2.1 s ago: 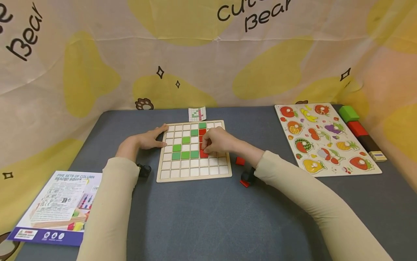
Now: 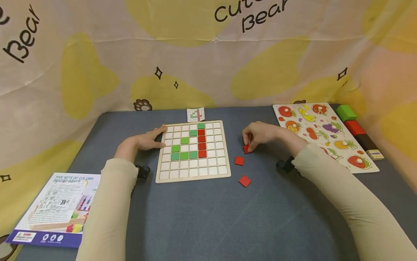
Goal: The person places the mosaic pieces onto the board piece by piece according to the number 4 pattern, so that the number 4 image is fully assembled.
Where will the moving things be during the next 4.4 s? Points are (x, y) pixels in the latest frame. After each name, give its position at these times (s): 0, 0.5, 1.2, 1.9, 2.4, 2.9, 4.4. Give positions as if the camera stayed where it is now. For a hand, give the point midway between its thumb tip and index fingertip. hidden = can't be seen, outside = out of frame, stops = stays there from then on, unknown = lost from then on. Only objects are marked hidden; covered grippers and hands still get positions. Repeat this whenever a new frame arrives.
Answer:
red square mosaic tile: (246, 149) (217, 147) (203, 162) stops
red square mosaic tile: (239, 161) (239, 161) (239, 161) (239, 161) (239, 159) (218, 155) (203, 171)
right hand: (246, 148) (215, 146) (201, 161) (233, 159) (238, 161) (215, 155) (239, 181)

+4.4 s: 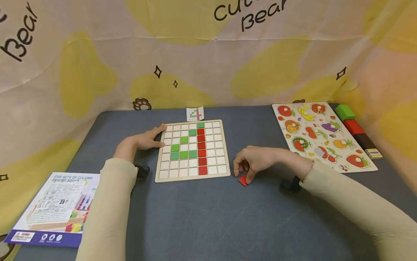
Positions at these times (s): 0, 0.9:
red square mosaic tile: (244, 181) (220, 150)
right hand: (239, 180) (216, 151)

